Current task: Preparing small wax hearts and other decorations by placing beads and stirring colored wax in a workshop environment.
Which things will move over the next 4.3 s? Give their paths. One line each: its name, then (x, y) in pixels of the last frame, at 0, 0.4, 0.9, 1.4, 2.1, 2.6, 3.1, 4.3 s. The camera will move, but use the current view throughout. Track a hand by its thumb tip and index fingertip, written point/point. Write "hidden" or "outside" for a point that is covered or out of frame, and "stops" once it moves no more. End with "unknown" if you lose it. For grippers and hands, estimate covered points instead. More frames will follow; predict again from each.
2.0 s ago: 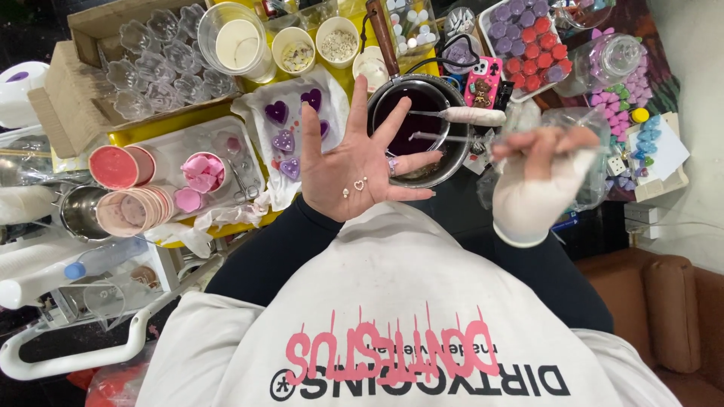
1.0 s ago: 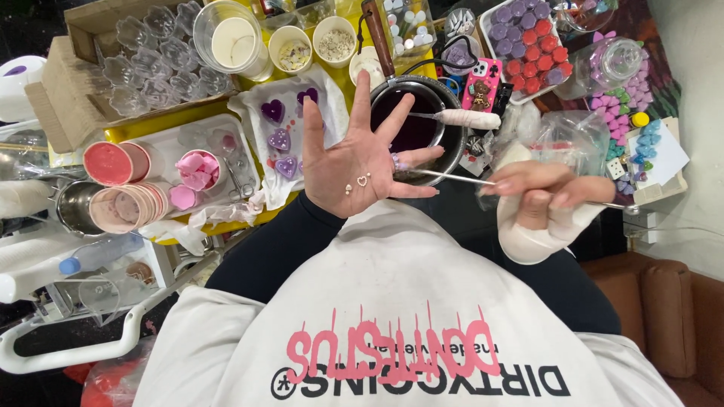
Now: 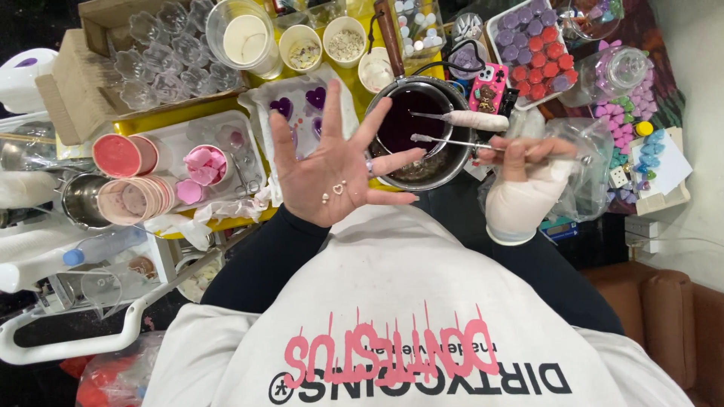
long metal stirring spoon: (498, 148) (505, 171) (523, 185) (509, 178) (516, 149) (520, 152) (452, 205) (441, 211)
small pearl beads and heart charm: (334, 191) (312, 197) (319, 197) (320, 196) (328, 194) (345, 194) (363, 187) (364, 183)
left hand: (268, 115)/(337, 76) (237, 127)/(303, 84) (248, 125)/(317, 81) (250, 124)/(320, 83) (262, 122)/(334, 81) (293, 114)/(365, 82) (326, 102)/(386, 72) (325, 97)/(386, 67)
right hand: (517, 145)/(533, 148) (523, 168)/(540, 176) (535, 188)/(554, 199) (520, 180)/(535, 191) (538, 145)/(553, 150) (557, 150)/(573, 153) (434, 211)/(463, 218) (428, 219)/(451, 229)

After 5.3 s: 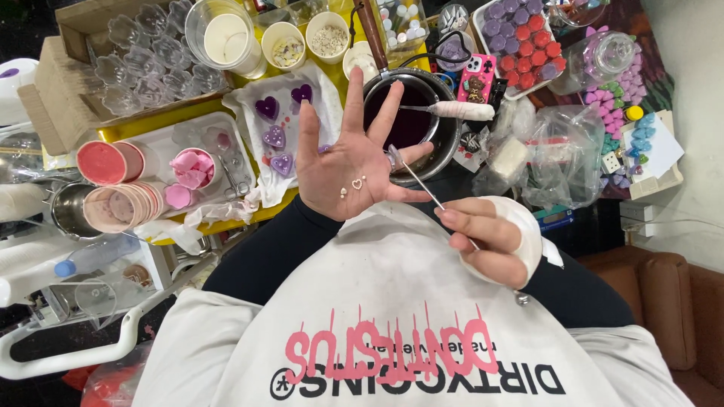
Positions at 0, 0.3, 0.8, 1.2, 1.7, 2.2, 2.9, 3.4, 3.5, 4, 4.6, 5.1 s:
long metal stirring spoon: (452, 219) (439, 225) (433, 215) (486, 148) (486, 166) (485, 157) (490, 149) (502, 144) (499, 143) (519, 141) (506, 151) (460, 181)
small pearl beads and heart charm: (352, 187) (354, 184) (352, 188) (316, 198) (304, 201) (301, 205) (297, 204) (291, 210) (282, 211) (232, 209) (228, 200) (222, 198)
left hand: (303, 105)/(360, 69) (303, 101)/(361, 65) (302, 104)/(360, 69) (252, 122)/(312, 83) (243, 126)/(310, 90) (236, 133)/(302, 92) (226, 136)/(293, 90) (223, 142)/(298, 101) (211, 146)/(288, 102) (140, 152)/(211, 93) (149, 134)/(222, 88) (143, 131)/(218, 87)
right hand: (450, 228)/(476, 244) (437, 231)/(464, 257) (426, 230)/(446, 251) (509, 153)/(529, 155) (493, 178)/(501, 170) (499, 160)/(507, 151) (518, 144)/(522, 132) (529, 140)/(536, 129) (526, 138)/(533, 127) (580, 158)/(550, 145) (559, 175)/(536, 170) (462, 209)/(464, 200)

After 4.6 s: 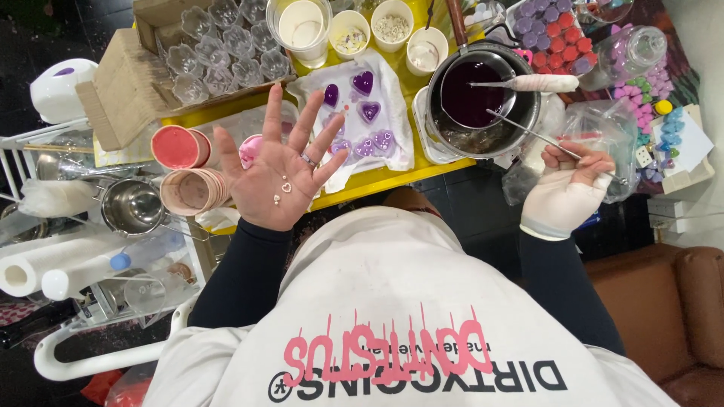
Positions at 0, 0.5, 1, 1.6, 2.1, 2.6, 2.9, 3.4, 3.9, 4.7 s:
long metal stirring spoon: (552, 144) (506, 172) (503, 125) (519, 130) (537, 163) (557, 149) (536, 164) (631, 149) outside outside
small pearl beads and heart charm: (283, 191) (276, 189) (276, 192) (280, 189) (290, 180) (294, 181) (293, 183) (296, 190) (313, 211) (330, 205)
left hand: (214, 128)/(280, 83) (208, 125)/(275, 82) (210, 127)/(278, 86) (219, 124)/(285, 85) (233, 107)/(300, 73) (237, 110)/(304, 75) (235, 110)/(301, 76) (239, 125)/(302, 85) (246, 163)/(311, 116) (260, 167)/(304, 112)
right hand: (612, 167)/(585, 163) (512, 201)/(512, 193) (508, 120)/(505, 127) (530, 135)/(519, 132) (566, 171)/(581, 168) (590, 156)/(603, 148) (566, 171)/(582, 157) (643, 149)/(668, 140) outside outside

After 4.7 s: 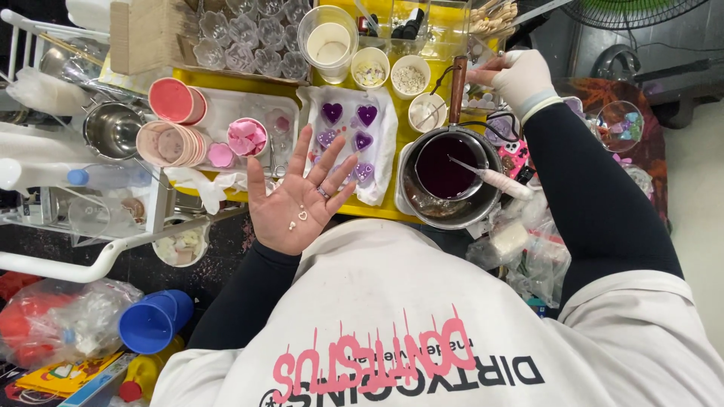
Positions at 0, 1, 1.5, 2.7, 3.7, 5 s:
long metal stirring spoon: (473, 70) (448, 91) stops
purple wax heart mold: (362, 140) (362, 140) (362, 140) (360, 148) (367, 172) (344, 160)
small pearl beads and heart charm: (299, 218) (282, 201) (257, 191) (268, 189) (315, 204) (313, 205)
left hand: (249, 159)/(310, 126) (231, 133)/(302, 111) (217, 120)/(290, 106) (240, 119)/(319, 125) (305, 125)/(386, 159) (297, 127)/(379, 155)
right hand: (469, 79)/(479, 75) (536, 72)/(533, 71) (350, 189)/(356, 180) (368, 166)/(396, 144) (381, 196)/(384, 155) (360, 173)/(371, 154)

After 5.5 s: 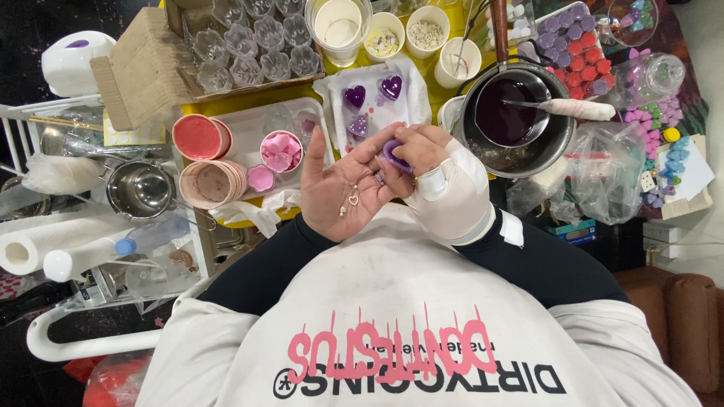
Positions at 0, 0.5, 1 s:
purple wax heart mold: (396, 155) (401, 155) (400, 139)
small pearl beads and heart charm: (350, 203) (351, 202) (359, 191)
left hand: (311, 129)/(401, 129) (314, 126)/(404, 127) (320, 122)/(400, 112)
right hand: (384, 159)/(398, 148) (441, 157)/(476, 130) (541, 147)/(664, 107)

